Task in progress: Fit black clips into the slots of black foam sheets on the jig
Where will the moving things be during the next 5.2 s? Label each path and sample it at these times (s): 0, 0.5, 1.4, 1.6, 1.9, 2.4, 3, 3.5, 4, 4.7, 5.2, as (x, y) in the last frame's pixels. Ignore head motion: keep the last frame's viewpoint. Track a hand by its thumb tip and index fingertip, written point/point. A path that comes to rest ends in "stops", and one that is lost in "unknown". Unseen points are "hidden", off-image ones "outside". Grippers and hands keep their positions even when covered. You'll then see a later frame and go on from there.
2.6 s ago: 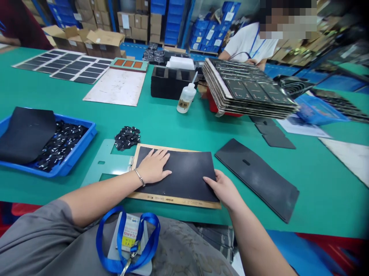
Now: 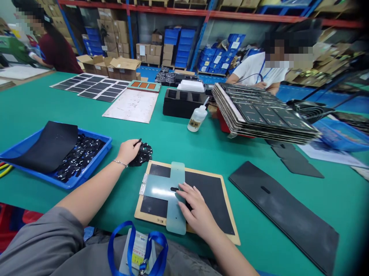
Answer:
small black oval clip: (138, 141) (169, 184) (175, 185) (174, 188) (179, 194) (181, 198) (180, 196) (177, 192) stops
left hand: (140, 143)/(142, 142) (167, 181)/(168, 177) (174, 188)/(178, 183) (174, 188)/(174, 191) (176, 198)/(175, 201) (177, 196)/(177, 203) (176, 197)/(176, 200) (172, 190)/(175, 194) (172, 189)/(176, 192) (174, 191)/(176, 192) (175, 194)/(178, 194)
right hand: (180, 202)/(175, 192) (174, 189)/(172, 184) (179, 182)/(179, 188) (178, 188)/(178, 193) (181, 194)/(181, 199) (182, 196)/(174, 195) (216, 198)/(208, 196) unknown

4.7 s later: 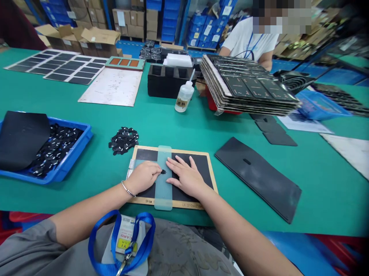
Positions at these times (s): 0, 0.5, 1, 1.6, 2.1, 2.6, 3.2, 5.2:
translucent green hinged template: (161, 178) (161, 178) (161, 178) (161, 178) (141, 173) (123, 169) (126, 169) (145, 169)
black foam sheet: (175, 177) (175, 177) (175, 177) (175, 177) (173, 177) (170, 178) (171, 177) (332, 173)
small black oval clip: (163, 172) (165, 172) (162, 171) (162, 174) (162, 174) (162, 174) (162, 174) (289, 145)
left hand: (161, 172)/(163, 173) (162, 175)/(165, 174) (157, 182)/(163, 172) (164, 218)/(169, 174) unknown
right hand: (167, 180)/(165, 162) (167, 179)/(165, 164) (167, 179)/(163, 171) (183, 175)/(185, 161) (205, 175)/(210, 161) (204, 175)/(207, 164) (206, 170)/(203, 169) (344, 190)/(332, 195)

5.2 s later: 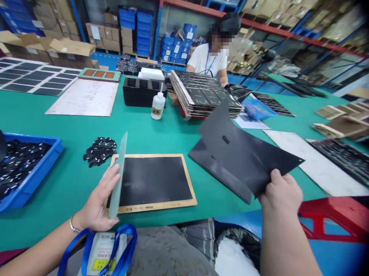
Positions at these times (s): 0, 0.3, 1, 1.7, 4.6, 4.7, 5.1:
translucent green hinged template: (119, 174) (138, 180) stops
black foam sheet: (242, 155) (231, 168) (219, 166) stops
small black oval clip: (225, 140) (217, 161) (211, 157) stops
small black oval clip: hidden hidden (98, 156) (117, 158) (142, 176) stops
left hand: (122, 218)/(123, 176) (145, 219)/(152, 187) (100, 156)/(102, 154) (119, 159)/(118, 158) (138, 174)/(142, 173) stops
right hand: (267, 168)/(262, 173) (261, 175)/(260, 185) unknown

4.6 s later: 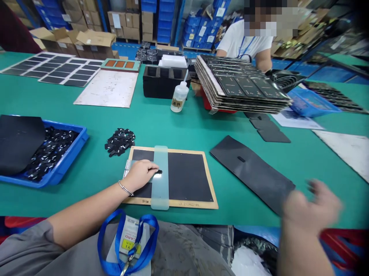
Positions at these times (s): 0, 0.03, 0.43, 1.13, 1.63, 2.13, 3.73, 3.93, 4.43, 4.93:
black foam sheet: (172, 176) (172, 176) (172, 176) (172, 176) (172, 176) (172, 176) (268, 173) (260, 175) (257, 174) (254, 172)
small black oval clip: (159, 172) (159, 172) (159, 171) (159, 172) (156, 171) (157, 172) (250, 160) (246, 163) (245, 161) (243, 160)
left hand: (156, 169)/(160, 169) (156, 169)/(160, 170) (157, 169)/(160, 169) (158, 174)/(160, 175) (151, 179)/(155, 175) (164, 212)/(164, 201) (163, 212)/(169, 202) (167, 204)/(172, 197) (160, 190)/(164, 167) (159, 183)/(164, 177)
right hand: (268, 172)/(258, 167) (268, 172)/(258, 167) (165, 182)/(162, 167) (165, 182)/(162, 167) (157, 182)/(159, 171) (188, 170)/(191, 159) (322, 189)/(315, 192) (303, 194)/(296, 197) (280, 176)/(280, 173) (163, 180)/(163, 186)

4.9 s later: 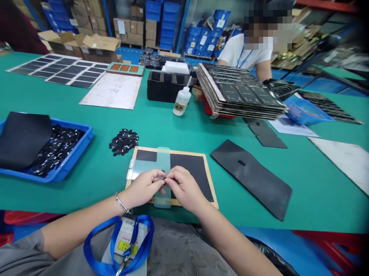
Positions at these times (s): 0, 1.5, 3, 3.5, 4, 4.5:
small black oval clip: (164, 179) (176, 176) (164, 172) stops
left hand: (164, 181)/(168, 176) (174, 178)/(174, 179) (162, 173)/(164, 175) (159, 183)/(164, 172) (162, 189)/(165, 173) (169, 206)/(167, 172)
right hand: (168, 178)/(168, 185) (263, 211)/(259, 214) unknown

